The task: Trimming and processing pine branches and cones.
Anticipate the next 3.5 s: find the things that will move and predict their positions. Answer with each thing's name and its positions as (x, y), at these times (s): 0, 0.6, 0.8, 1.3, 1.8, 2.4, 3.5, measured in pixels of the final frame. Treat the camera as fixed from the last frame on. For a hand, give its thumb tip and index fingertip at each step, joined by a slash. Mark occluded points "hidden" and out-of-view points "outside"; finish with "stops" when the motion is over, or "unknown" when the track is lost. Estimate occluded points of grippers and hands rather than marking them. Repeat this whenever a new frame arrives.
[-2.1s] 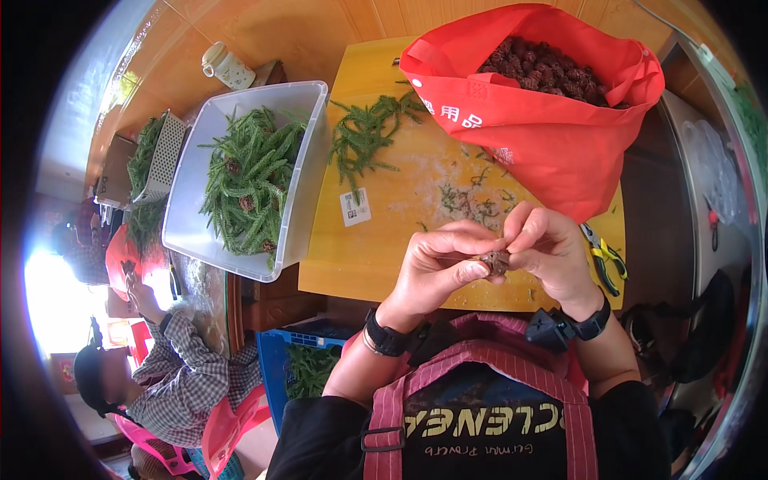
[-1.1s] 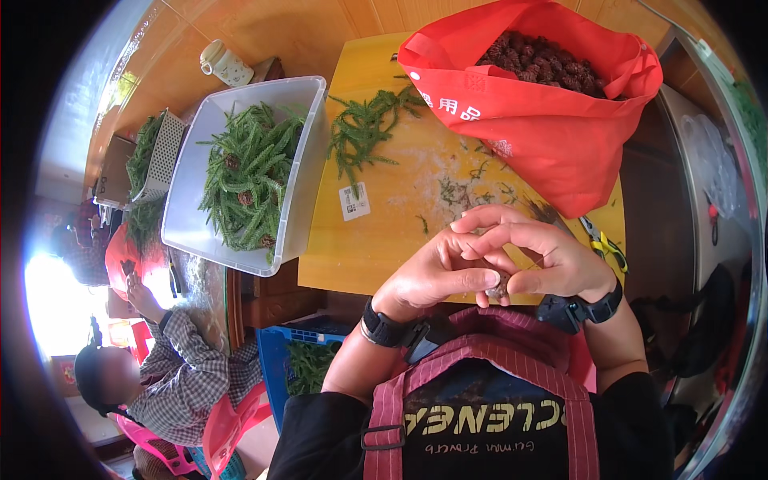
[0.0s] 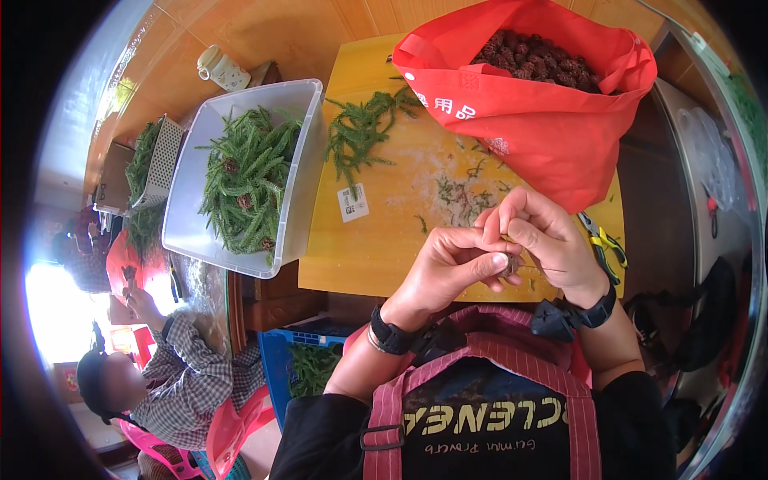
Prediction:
small brown pine cone with wire: (509, 263) (504, 268) (505, 268) (506, 266) (506, 261) (501, 253) (464, 229)
yellow and black needle-nose pliers: (601, 242) (601, 242) (601, 242) (601, 242) (601, 242) (601, 242) (619, 242)
left hand: (502, 257)/(518, 247) (494, 260)/(510, 251) (498, 262)/(512, 254) (501, 266)/(511, 255) (502, 269)/(505, 249) (497, 251)/(501, 239) (443, 223)/(460, 205)
right hand: (512, 223)/(509, 228) (527, 278)/(504, 240) (520, 273)/(511, 247) (515, 274)/(529, 258) (516, 256)/(527, 254) (513, 246)/(521, 243) (629, 262)/(636, 240)

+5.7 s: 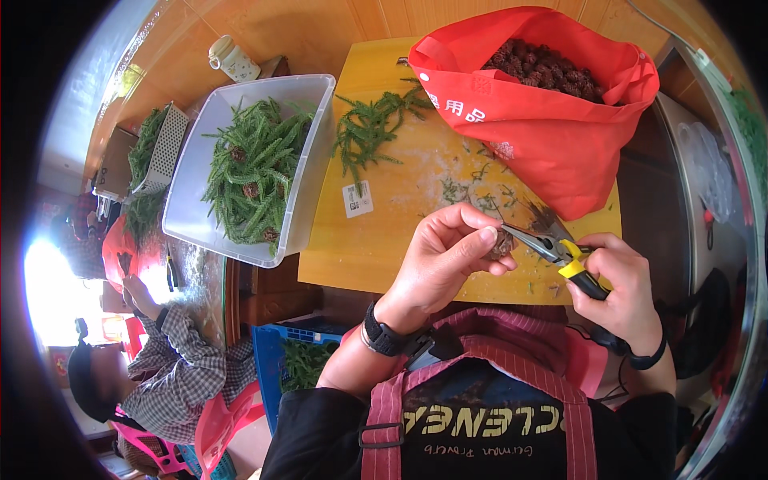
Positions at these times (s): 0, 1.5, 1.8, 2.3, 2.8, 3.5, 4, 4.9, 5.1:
small brown pine cone with wire: hidden (497, 227) (508, 224) (508, 225) (485, 217) (504, 233) (533, 233) (544, 248) (547, 239)
yellow and black needle-nose pliers: (562, 257) (560, 252) (563, 250) (564, 251) (587, 238) (582, 239) (612, 258) stops
green pine sprig: (361, 140) (361, 140) (361, 140) (361, 140) (361, 140) (361, 140) (361, 140) (393, 170) (420, 172)
right hand: (576, 285)/(595, 279) (570, 284)/(586, 278) (573, 281)/(591, 278) (576, 280)/(592, 276) (595, 273)/(616, 266) (592, 258)/(593, 242) (531, 234)/(516, 202) (537, 250)/(524, 236) (538, 241)/(527, 228)

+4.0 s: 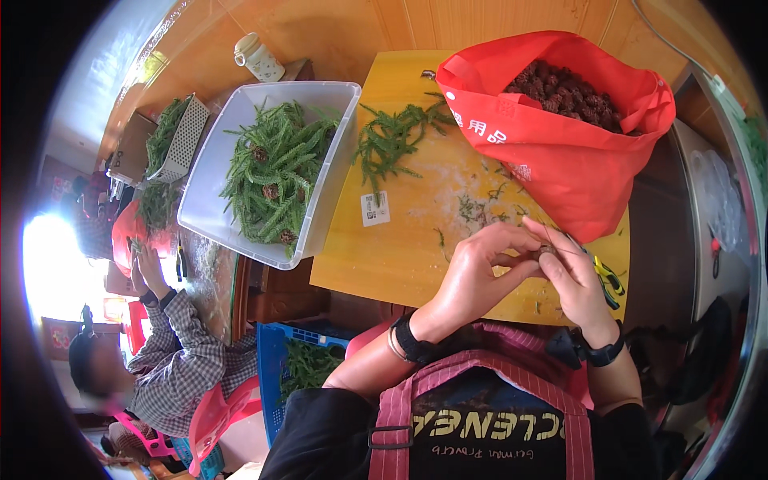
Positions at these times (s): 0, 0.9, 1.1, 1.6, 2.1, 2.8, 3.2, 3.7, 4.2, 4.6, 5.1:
small brown pine cone with wire: (545, 254) (554, 270) (557, 261) (567, 229) (558, 248) (566, 263) (565, 266) (571, 265) (572, 267) (565, 268) (566, 277)
green pine sprig: (382, 150) (413, 182) (442, 188) (487, 222) (498, 244) (508, 261) (506, 268) (509, 265) (515, 266) (518, 277) (518, 281)
left hand: (531, 262)/(534, 244) (424, 197)/(416, 179) (437, 190)/(436, 170) (446, 213)/(474, 186) (499, 245)/(502, 204) (509, 270)/(521, 226) (502, 268)/(491, 243) (503, 268)/(490, 245) (496, 258)/(483, 242) (496, 268)/(478, 253) (495, 272)/(475, 255)
right hand: (543, 256)/(531, 223) (547, 272)/(535, 257) (549, 262)/(539, 249) (561, 231)/(549, 223) (525, 259)/(547, 248) (530, 272)/(551, 262) (531, 278)/(552, 267) (534, 276)/(560, 265) (525, 289)/(557, 265) (539, 280)/(555, 267) (525, 300)/(555, 278)

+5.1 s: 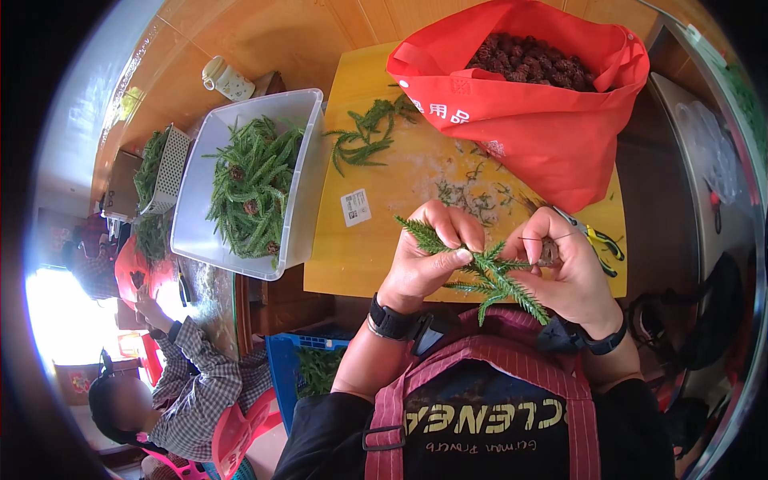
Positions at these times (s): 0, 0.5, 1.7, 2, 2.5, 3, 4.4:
small brown pine cone with wire: (547, 252) (553, 248) (575, 212) (527, 247) (514, 222) (504, 217) hidden
green pine sprig: (482, 265) (491, 261) (479, 214) (479, 205) (492, 205) (495, 205) (496, 258)
left hand: (471, 257)/(447, 242) (471, 253)/(469, 237) (463, 212)/(458, 201) (466, 211)/(457, 197) (483, 221)/(477, 206) (482, 216)/(478, 205) (507, 273)/(493, 259)
right hand: (507, 281)/(535, 255) (518, 271)/(542, 249) (566, 214)/(564, 199) (522, 258)/(517, 224) (509, 233)/(522, 207) (497, 229)/(515, 210) (529, 262)/(518, 225)

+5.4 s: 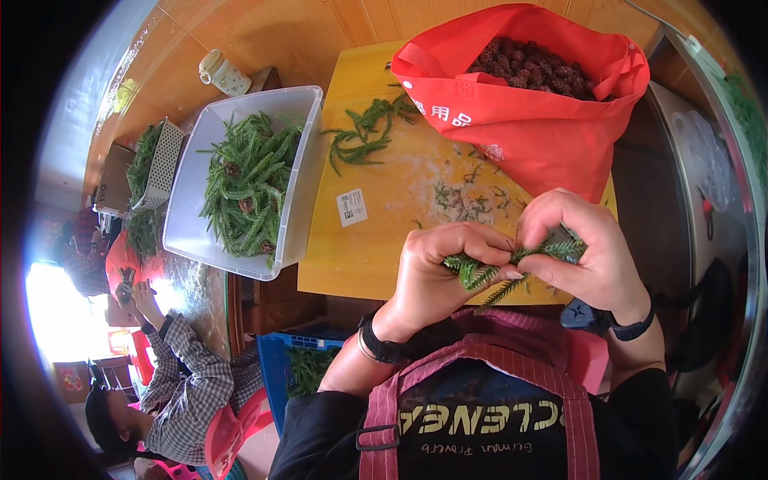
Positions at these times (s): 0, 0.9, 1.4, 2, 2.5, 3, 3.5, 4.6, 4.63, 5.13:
small brown pine cone with wire: hidden hidden hidden hidden (488, 301) (489, 314) (490, 329) hidden hidden hidden
yellow and black needle-nose pliers: (594, 235) (594, 235) (594, 235) (594, 235) (582, 242) (593, 284) (573, 296) (581, 257) (580, 254) (561, 241)
green pine sprig: (510, 260) (504, 276) (511, 269) (516, 270) (504, 295) (506, 314) (503, 325) (504, 246) (503, 244) (511, 205)
left hand: (514, 280)/(498, 266) (514, 284)/(502, 268) (520, 283)/(513, 269) (504, 281)/(490, 263) (493, 294)/(482, 266) (494, 315)/(493, 287) (494, 330)/(496, 303) (513, 252)/(498, 239) (512, 248)/(498, 237) (496, 217)/(499, 207)
right hand: (525, 269)/(536, 245) (538, 267)/(531, 256) (539, 265)/(535, 247) (588, 241)/(584, 229) (595, 268)/(601, 249) (605, 302)/(618, 293) (594, 305)/(604, 298) (601, 280)/(617, 277) (601, 278)/(617, 275) (580, 282)/(587, 279)

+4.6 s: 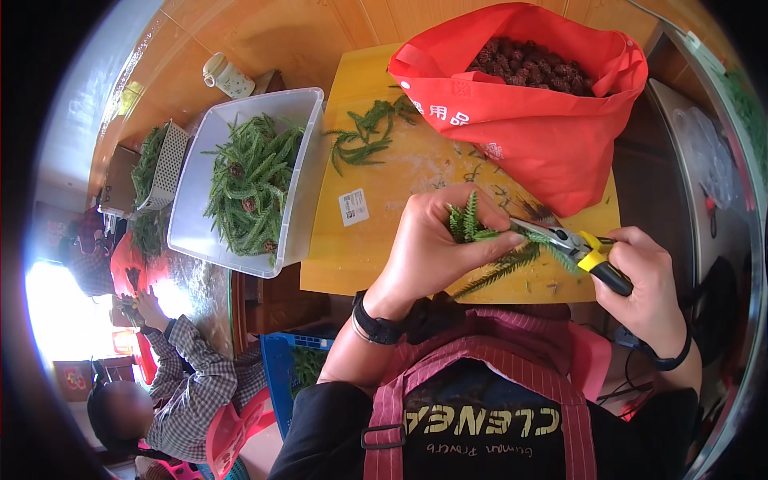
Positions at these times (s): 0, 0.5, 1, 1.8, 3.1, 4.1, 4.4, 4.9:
yellow and black needle-nose pliers: (578, 250) (559, 237) (558, 226) (545, 209) stops
green pine sprig: (500, 240) (508, 201) (506, 253) (516, 277) (528, 305) (521, 266) (526, 299) (524, 278)
left hand: (510, 244)/(495, 233) (494, 214)/(496, 203) (497, 254)/(478, 237) (523, 287)/(515, 271) (530, 303)/(518, 275) (519, 267)/(518, 257) (527, 293)/(520, 274) (521, 273)/(513, 260)
right hand: (601, 275)/(617, 271) (579, 279)/(587, 276) (579, 247)/(588, 242) (545, 279)/(551, 262) (561, 275)/(561, 263) (560, 261)/(563, 247) (557, 272)/(561, 262) (560, 268)/(558, 245)

